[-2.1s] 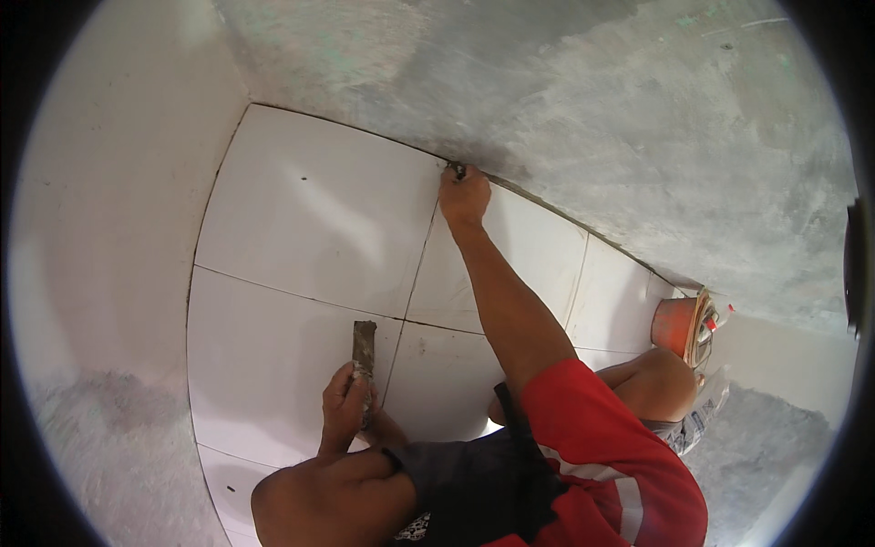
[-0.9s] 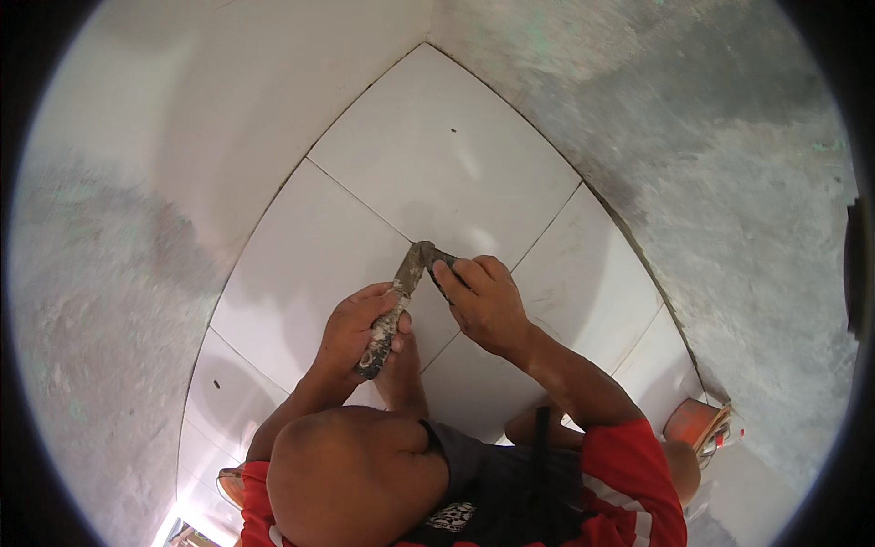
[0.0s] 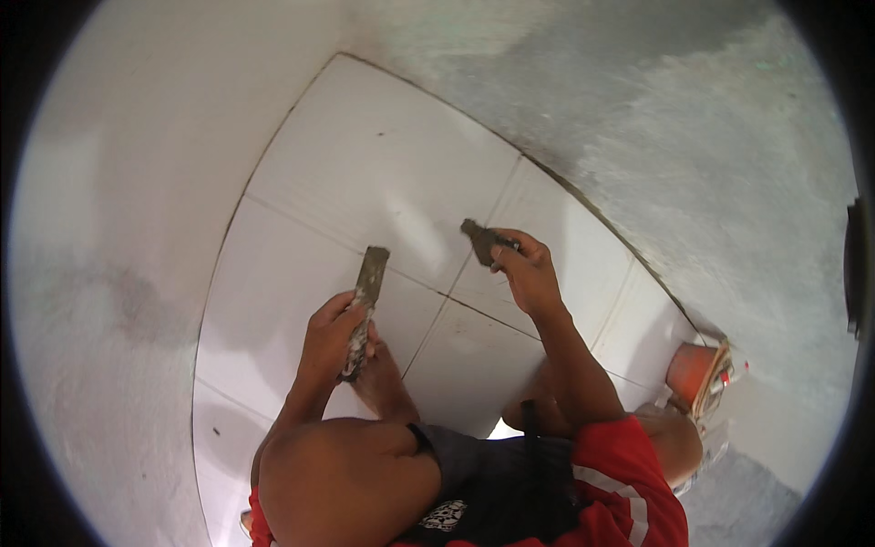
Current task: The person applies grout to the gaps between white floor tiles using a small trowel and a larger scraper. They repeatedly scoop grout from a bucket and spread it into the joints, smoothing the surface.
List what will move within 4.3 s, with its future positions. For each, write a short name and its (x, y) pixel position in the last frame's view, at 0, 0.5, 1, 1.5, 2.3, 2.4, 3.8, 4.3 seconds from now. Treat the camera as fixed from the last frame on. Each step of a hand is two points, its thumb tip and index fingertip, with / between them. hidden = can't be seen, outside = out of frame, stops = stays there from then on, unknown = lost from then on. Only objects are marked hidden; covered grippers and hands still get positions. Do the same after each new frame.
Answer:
narrow putty knife with crusted handle: (364, 304) (372, 317) (370, 321) (364, 319) (381, 324) (381, 324) (414, 373) (410, 372)
wide scraper with dark handle: (485, 242) (506, 154) (504, 155) (449, 176) (428, 280) (429, 282) (547, 185) (536, 200)
left hand: (360, 307)/(369, 298) (367, 321)/(376, 314) (365, 323)/(374, 317) (359, 318)/(368, 317) (378, 326)/(386, 319) (379, 326)/(387, 319) (410, 378)/(415, 375) (408, 375)/(413, 376)
right hand: (496, 250)/(489, 237) (503, 158)/(509, 161) (500, 160)/(509, 158) (450, 192)/(454, 175) (443, 296)/(428, 275) (443, 296)/(428, 277) (541, 186)/(543, 191) (525, 202)/(532, 193)

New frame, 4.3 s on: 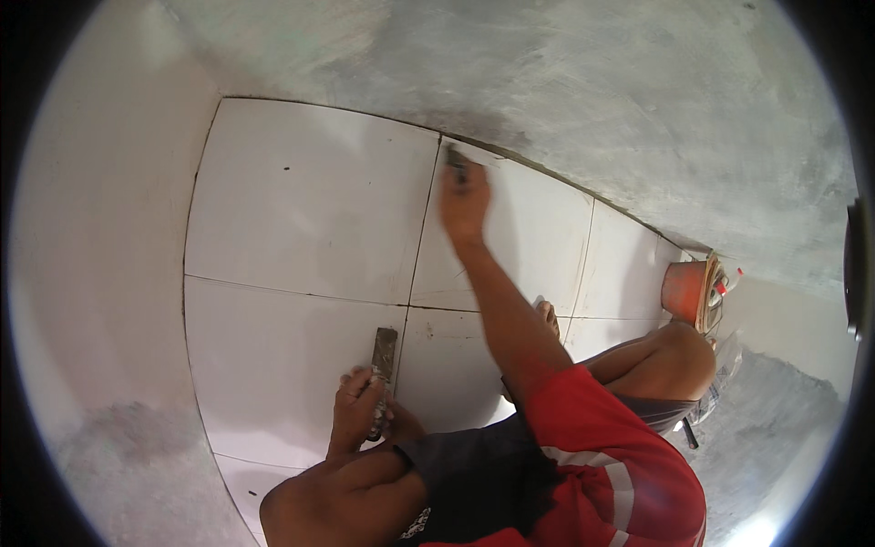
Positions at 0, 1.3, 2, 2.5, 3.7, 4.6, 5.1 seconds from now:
narrow putty knife with crusted handle: (380, 377) (325, 343) (331, 349) (330, 347) (391, 389) stops
wide scraper with dark handle: (457, 163) (361, 279) (367, 280) (370, 322) (505, 162) (443, 182) (449, 178)
left hand: (378, 382)/(385, 380) (316, 341)/(327, 329) (328, 357)/(339, 342) (325, 347)/(334, 335) (387, 392)/(396, 386) stops
right hand: (444, 168)/(451, 156) (390, 302)/(359, 281) (385, 289)/(361, 277) (396, 327)/(372, 317) (489, 163)/(490, 165) (454, 203)/(446, 183) (456, 199)/(447, 177)

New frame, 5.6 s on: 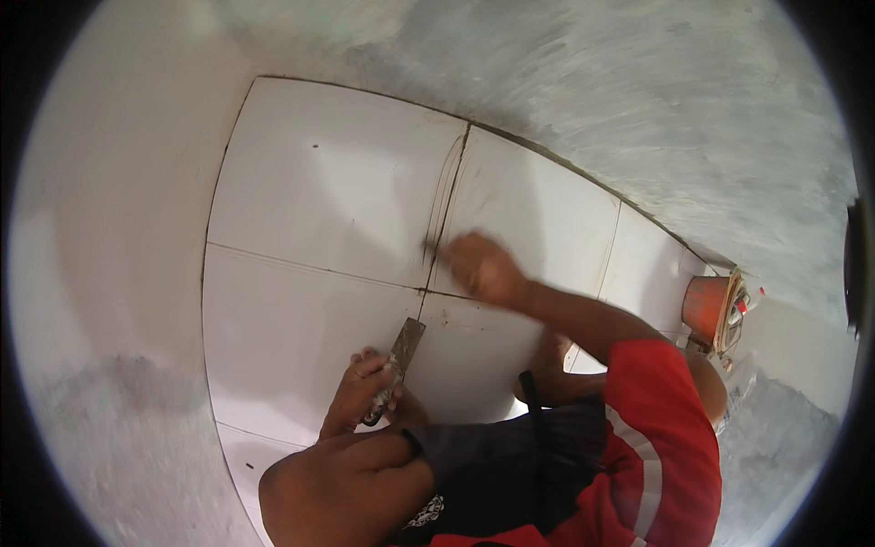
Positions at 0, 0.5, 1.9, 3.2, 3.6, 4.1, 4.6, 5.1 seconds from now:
narrow putty knife with crusted handle: (396, 365) (387, 363) (364, 351) (305, 370) (306, 369) (302, 364) (316, 431) (298, 482)
wide scraper with dark handle: (437, 250) (410, 237) (390, 313) (289, 286) (274, 306) (304, 316) (239, 314) (329, 379)
left hand: (388, 372)/(399, 363) (378, 370)/(390, 367) (354, 351)/(367, 338) (308, 375)/(305, 362) (309, 378)/(305, 363) (306, 372)/(305, 361) (320, 435)/(318, 425) (292, 483)/(296, 478)
right hand: (459, 270)/(447, 257) (428, 278)/(421, 264) (421, 332)/(391, 318) (317, 294)/(297, 285) (292, 307)/(283, 302) (324, 311)/(300, 312) (256, 308)/(240, 305) (344, 376)/(324, 370)

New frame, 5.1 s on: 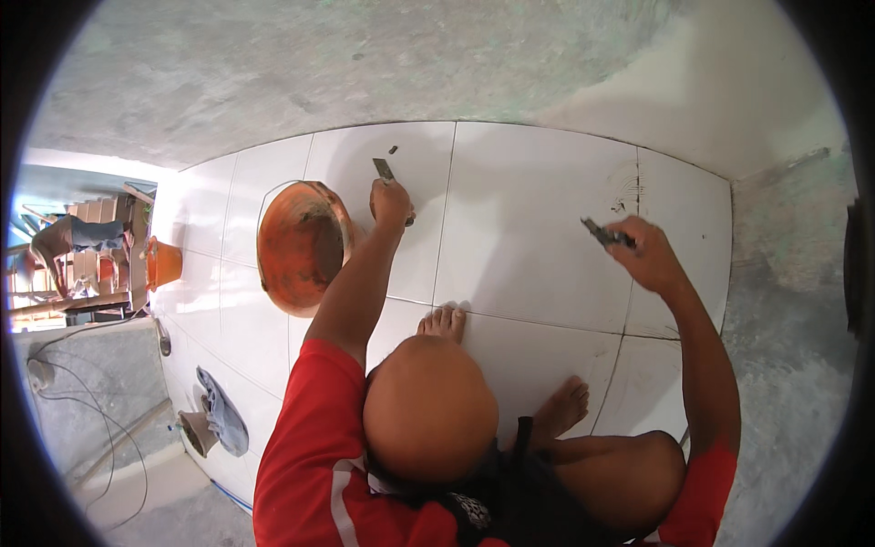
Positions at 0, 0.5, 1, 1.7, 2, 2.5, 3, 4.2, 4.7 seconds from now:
narrow putty knife with crusted handle: (392, 187) (402, 171) (510, 205) (481, 273) (475, 307) (476, 307) (453, 294) (439, 243) (436, 252)
wide scraper with dark handle: (604, 234) (617, 266) (601, 229) (545, 184) (439, 153) (394, 177) (582, 209) (636, 226) (643, 188)
left hand: (394, 180)/(395, 185) (404, 164)/(407, 169) (504, 204)/(514, 201) (481, 286)/(485, 272) (470, 319)/(473, 306) (471, 319)/(474, 304) (446, 301)/(457, 290) (433, 249)/(439, 241) (431, 255)/(436, 251)
right hand: (614, 246)/(610, 230) (622, 277)/(620, 264) (610, 234)/(603, 227) (556, 189)/(551, 179) (442, 160)/(450, 156) (409, 178)/(403, 174) (593, 220)/(590, 211) (637, 237)/(638, 227) (639, 207)/(639, 199)

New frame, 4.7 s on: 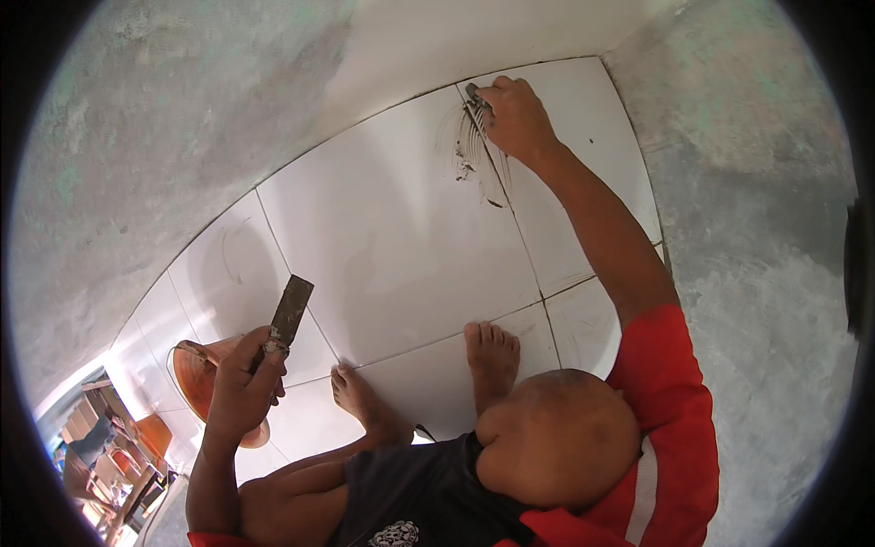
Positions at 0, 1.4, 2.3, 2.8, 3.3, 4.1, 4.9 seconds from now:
narrow putty knife with crusted handle: (279, 343) (269, 324) (274, 331) (281, 330) (268, 327) stops
wide scraper with dark handle: (477, 97) (509, 252) (461, 104) (464, 100) (508, 216) (470, 167) (610, 154)
left hand: (275, 353)/(280, 340) (267, 338)/(273, 320) (272, 343)/(277, 325) (277, 342)/(282, 325) (267, 339)/(273, 320) (267, 345)/(272, 324) (265, 339)/(270, 317)
right hand: (483, 121)/(479, 112) (532, 250)/(519, 243) (472, 113)/(469, 101) (482, 109)/(468, 103) (530, 230)/(517, 223) (499, 176)/(483, 170) (612, 165)/(614, 161)

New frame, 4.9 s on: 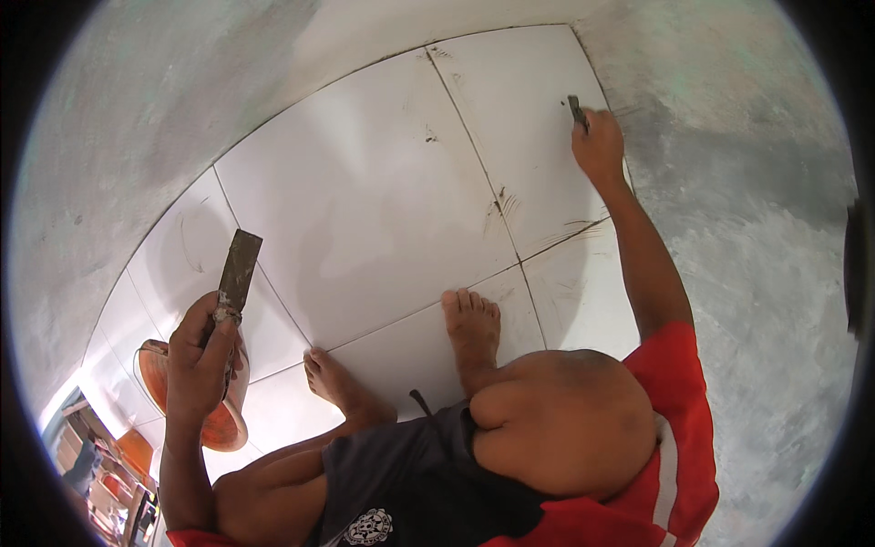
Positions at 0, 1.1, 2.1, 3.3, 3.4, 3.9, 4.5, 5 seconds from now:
narrow putty knife with crusted handle: (228, 309) (286, 322) (277, 294) (226, 301) (231, 304) (219, 302) stops
wide scraper with dark handle: (578, 114) (313, 251) (342, 207) (512, 227) (519, 225) (511, 260) (562, 227) (638, 211)
left hand: (226, 321)/(229, 296) (287, 309)/(303, 307) (273, 291)/(287, 284) (222, 300)/(231, 283) (226, 303)/(234, 287) (212, 302)/(221, 283) (223, 296)/(232, 283) (218, 297)/(226, 279)
right hand: (581, 124)/(582, 120) (347, 278)/(313, 251) (365, 233)/(339, 200) (528, 245)/(520, 220) (532, 255)/(522, 231) (531, 274)/(516, 250) (560, 247)/(565, 225) (635, 221)/(643, 209)

